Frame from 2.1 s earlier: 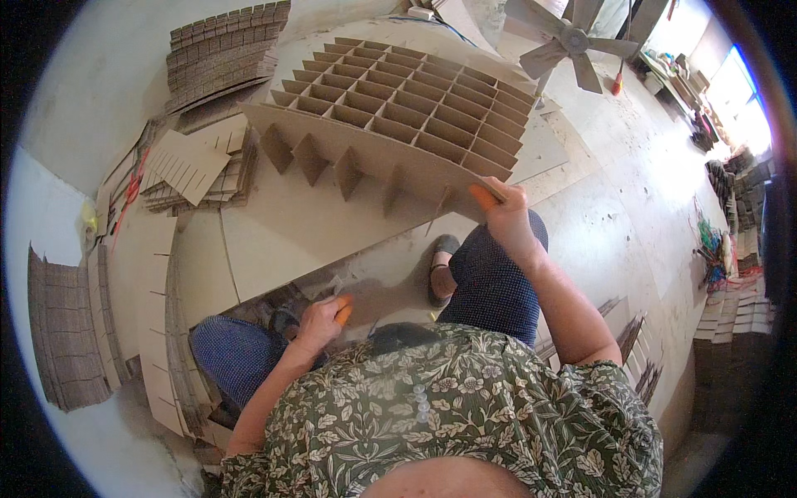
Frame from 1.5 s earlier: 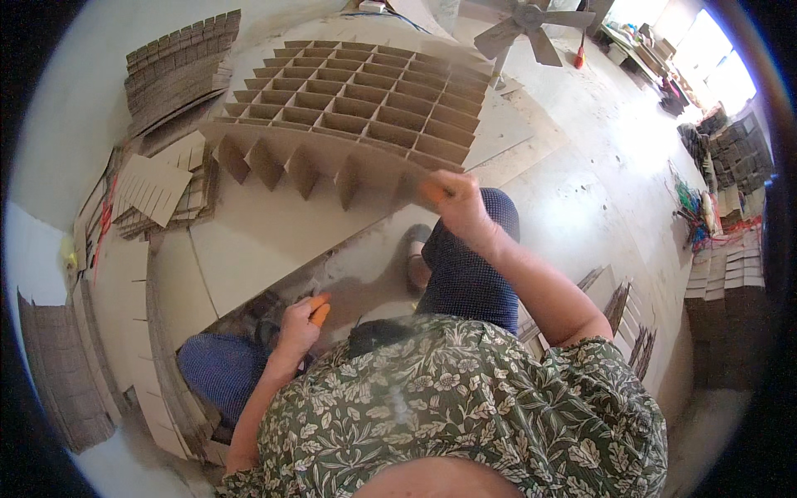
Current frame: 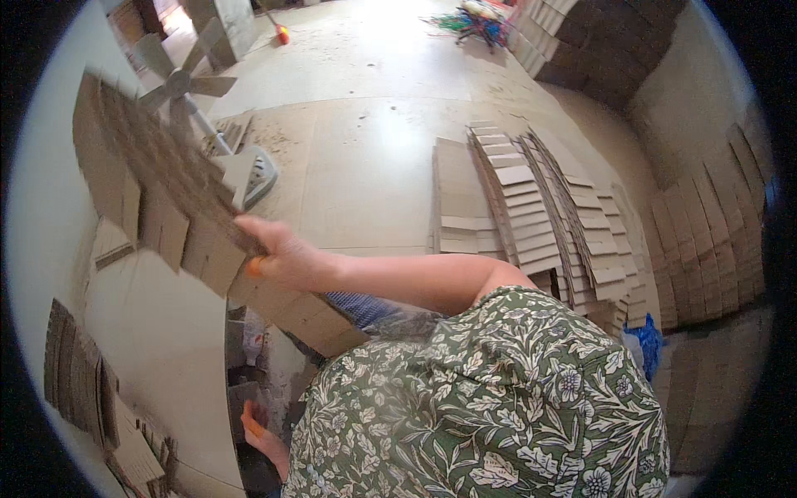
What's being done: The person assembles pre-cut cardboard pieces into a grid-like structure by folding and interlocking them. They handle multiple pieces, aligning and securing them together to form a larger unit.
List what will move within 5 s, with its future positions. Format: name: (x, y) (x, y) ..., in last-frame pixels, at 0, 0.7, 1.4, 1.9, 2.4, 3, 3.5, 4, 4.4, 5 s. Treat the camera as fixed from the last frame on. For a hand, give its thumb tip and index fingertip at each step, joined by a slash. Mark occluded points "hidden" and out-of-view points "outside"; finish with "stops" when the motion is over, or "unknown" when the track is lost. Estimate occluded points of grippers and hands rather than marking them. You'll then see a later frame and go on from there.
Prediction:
assembled cardboard grid: (187, 209) (548, 210) (521, 221) (456, 186) stops
stack of long slotted cardboard strips: hidden hidden hidden hidden (125, 240) (125, 240) (126, 248) (142, 244) (142, 245) (137, 254)
left hand: (244, 415)/(247, 400) (297, 383)/(297, 379) (275, 375)/(276, 373) (240, 405)/(238, 400) (176, 454)/(154, 455) (169, 457)/(152, 455) (200, 426)/(187, 419) (175, 293)/(162, 295) (165, 272)/(151, 285) (165, 286)/(166, 292)
right hand: (251, 264)/(230, 231) (527, 237)/(528, 224) (506, 264)/(507, 259) (453, 237)/(457, 236) (232, 340)/(226, 338) (174, 265)/(169, 252) (177, 259)/(176, 257) (194, 180)/(202, 159) (203, 162)/(211, 160) (186, 214)/(185, 215)

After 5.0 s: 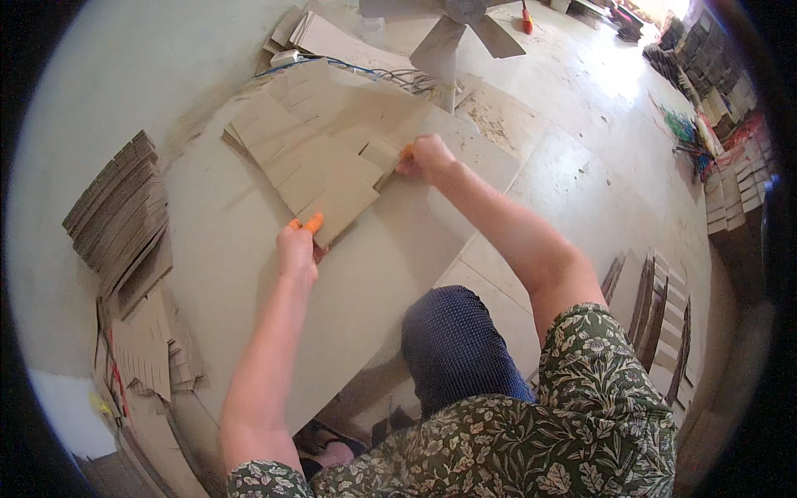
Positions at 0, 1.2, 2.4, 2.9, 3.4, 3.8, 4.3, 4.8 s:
stack of long slotted cardboard strips: (318, 158) (244, 255) (247, 236) (205, 270) stops
long slotted cardboard strip: hidden hidden (309, 161) (297, 195) (251, 275) (222, 250) (178, 302) (233, 328)
short slotted cardboard strip: (142, 351) (142, 351) (142, 351) (142, 351) (143, 350) (129, 339) (243, 444) (285, 445)
left hand: (319, 214)/(315, 221) (322, 290)/(327, 297) (270, 233)/(274, 242) (236, 304)/(216, 287) (162, 380)/(149, 363) (135, 353)/(129, 346) (248, 352)/(245, 349) (305, 363)/(299, 365)
right hand: (400, 148)/(398, 148) (367, 244)/(357, 242) (425, 197)/(416, 191) (419, 215)/(412, 201) (361, 309)/(353, 300) (381, 304)/(383, 300) (361, 365)/(357, 359) (357, 350)/(348, 346)

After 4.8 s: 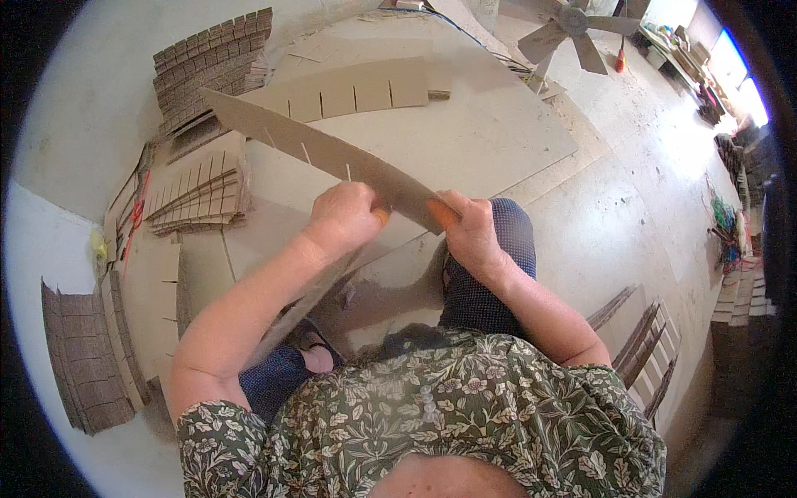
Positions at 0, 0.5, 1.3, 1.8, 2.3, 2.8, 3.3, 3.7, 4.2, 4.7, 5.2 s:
long slotted cardboard strip: (336, 152) (326, 161) (339, 163) (351, 145) (335, 133) (318, 116) (331, 135) (327, 141) (333, 154) (344, 152) (347, 146)
short slotted cardboard strip: (318, 290) (328, 290) (352, 321) (365, 310) (360, 314) (345, 311) (353, 305) (350, 304) (353, 301) (366, 294) (381, 295)
short slotted cardboard strip: hidden hidden (196, 186) (212, 190) (223, 185) (276, 264) (307, 285) (300, 274) (313, 279) (342, 281) (343, 288)
left hand: (378, 213)/(367, 217) (390, 213)/(378, 216) (230, 185)/(226, 173) (263, 183)/(256, 154) (270, 148)/(269, 156) (320, 159)/(317, 169) (366, 179)/(357, 187) (353, 179)/(353, 175) (359, 173)/(354, 182) (257, 172)/(245, 155) (251, 145)/(243, 147)
right hand: (435, 207)/(430, 200) (420, 224)/(427, 224) (421, 214)/(409, 188) (435, 221)/(423, 184) (436, 220)/(420, 178) (423, 218)/(405, 165) (422, 211)/(402, 163) (410, 208)/(390, 166) (410, 206)/(386, 169) (398, 186)/(390, 165) (422, 201)/(420, 191)

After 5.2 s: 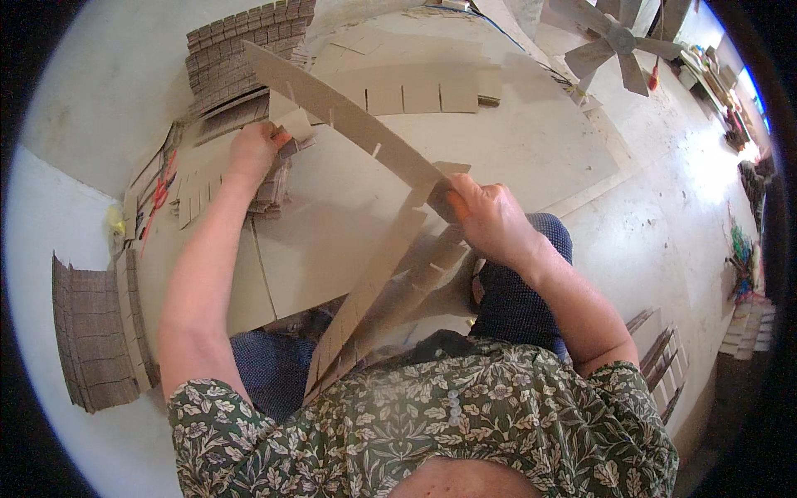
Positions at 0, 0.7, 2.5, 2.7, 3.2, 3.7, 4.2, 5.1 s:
long slotted cardboard strip: (384, 141) (384, 140) (393, 164) (404, 145) (416, 131) (412, 130) (424, 136) (422, 151)
short slotted cardboard strip: (408, 294) (395, 301) (410, 299) (412, 294) (432, 264) (435, 277) (441, 285) (436, 292)
short slotted cardboard strip: (369, 284) (366, 281) (387, 271) (393, 265) (406, 252) (415, 253) (423, 266) (423, 271)
short slotted cardboard strip: (237, 168) (319, 251) (351, 261) (357, 251) (380, 241) (385, 242) (401, 248) (400, 256)
short slotted cardboard strip: hidden (247, 197) (312, 245) (316, 222) (330, 213) (338, 219) (344, 237) (344, 246)
short slotted cardboard strip: hidden hidden (222, 171) (222, 171) (206, 172) (207, 180) (212, 161) (225, 164)
left hand: (283, 133)/(275, 135) (361, 148)/(361, 156) (325, 140)/(333, 144) (320, 121)/(320, 126) (241, 171)/(237, 154) (249, 155)/(245, 155) (256, 111)/(247, 119) (219, 70)/(211, 80)
right hand: (456, 202)/(455, 192) (452, 195)/(452, 186) (462, 198)/(460, 194) (473, 185)/(471, 182) (475, 153)/(473, 147) (420, 132)/(408, 115) (440, 136)/(438, 134) (440, 149)/(437, 147)

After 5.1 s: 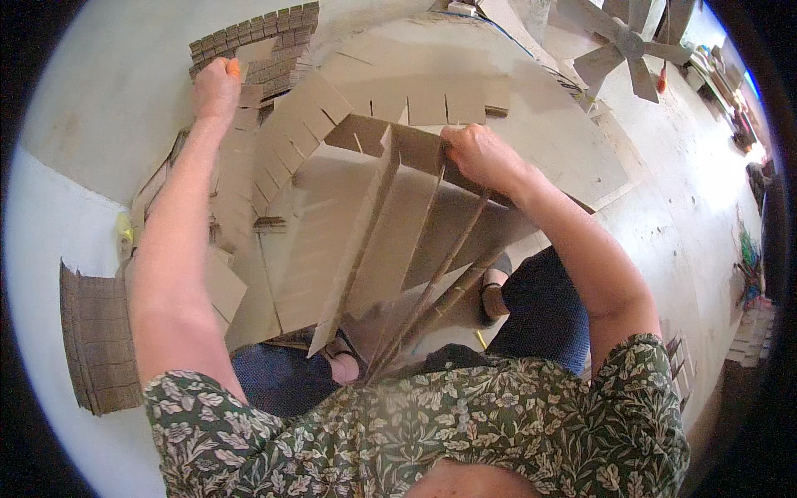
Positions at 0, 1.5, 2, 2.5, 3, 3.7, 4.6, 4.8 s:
long slotted cardboard strip: (438, 152) (455, 141) (453, 142) (454, 142) (449, 140) (447, 153) (471, 152) (471, 152)
short slotted cardboard strip: (448, 299) (456, 303) (456, 306) (457, 301) (456, 300) (456, 300) (459, 275) (459, 275)
short slotted cardboard strip: (436, 276) (441, 277) (440, 282) (444, 272) (440, 271) (440, 274) (417, 260) (417, 260)
short slotted cardboard strip: (413, 255) (417, 251) (417, 258) (422, 245) (418, 244) (410, 251) (357, 243) (357, 243)
short slotted cardboard strip: (355, 243) (398, 235) (392, 236) (397, 233) (391, 229) (390, 235) (324, 226) (324, 226)
short slotted cardboard strip: (237, 156) (311, 233) (326, 236) (338, 240) (331, 240) (329, 236) (357, 201) (357, 201)
short slotted cardboard strip: (289, 137) (243, 165) stops
left hand: (235, 62)/(227, 72) (329, 127)/(331, 132) (338, 131)/(336, 136) (348, 128)/(341, 130) (354, 132)/(349, 143) (351, 136)/(346, 145) (314, 302)/(312, 283) (339, 329)/(324, 298)
right hand: (457, 150)/(454, 149) (473, 145)/(474, 142) (474, 149)/(472, 144) (469, 147)/(470, 143) (466, 143)/(466, 142) (462, 154)/(459, 151) (470, 116)/(469, 82) (477, 88)/(481, 74)

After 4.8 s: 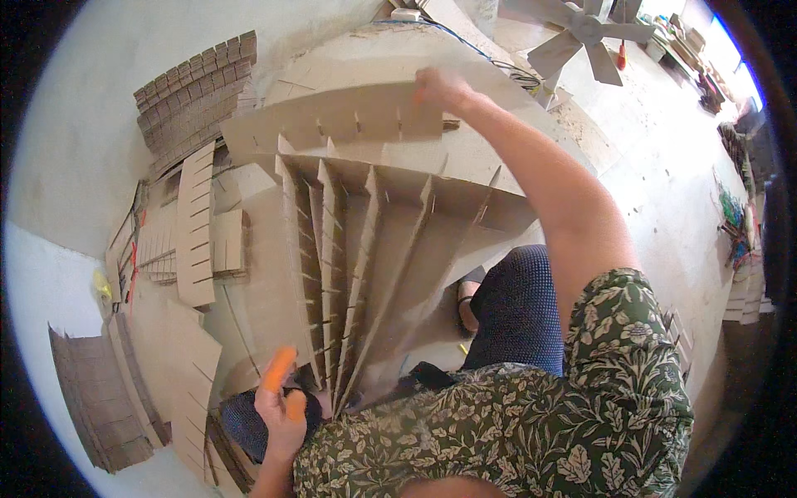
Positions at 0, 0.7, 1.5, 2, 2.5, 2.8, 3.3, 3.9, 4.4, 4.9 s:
short slotted cardboard strip: (389, 289) (389, 289) (389, 289) (389, 289) (389, 289) (389, 289) (385, 345) (383, 318) (387, 323) (392, 334)
short slotted cardboard strip: (356, 280) (356, 280) (356, 280) (356, 280) (356, 280) (356, 280) (356, 280) (356, 280) (356, 280) (344, 320)
short slotted cardboard strip: (301, 261) (282, 248) (249, 263) (248, 271) (255, 259) (249, 259) (264, 278) stops
long slotted cardboard strip: (330, 120) (366, 134) (364, 197) (342, 192) (356, 190) (356, 216) (390, 212) (397, 208) (396, 201) (381, 195)
left hand: (306, 381)/(288, 354) (265, 344)/(262, 334) (229, 341)/(229, 334) (253, 296)/(246, 280) (269, 185)/(257, 180) (253, 196)/(247, 191) (429, 281)/(419, 265) (413, 260)/(404, 255) (417, 269)/(408, 260) (377, 232)/(368, 225)
right hand: (418, 100)/(421, 83) (558, 196)/(557, 184) (517, 232)/(519, 230) (510, 233)/(509, 228) (510, 236)/(508, 232) (504, 240)/(505, 239) (478, 232)/(476, 227) (478, 223)/(479, 219) (477, 237)/(480, 229) (430, 201)/(409, 182)

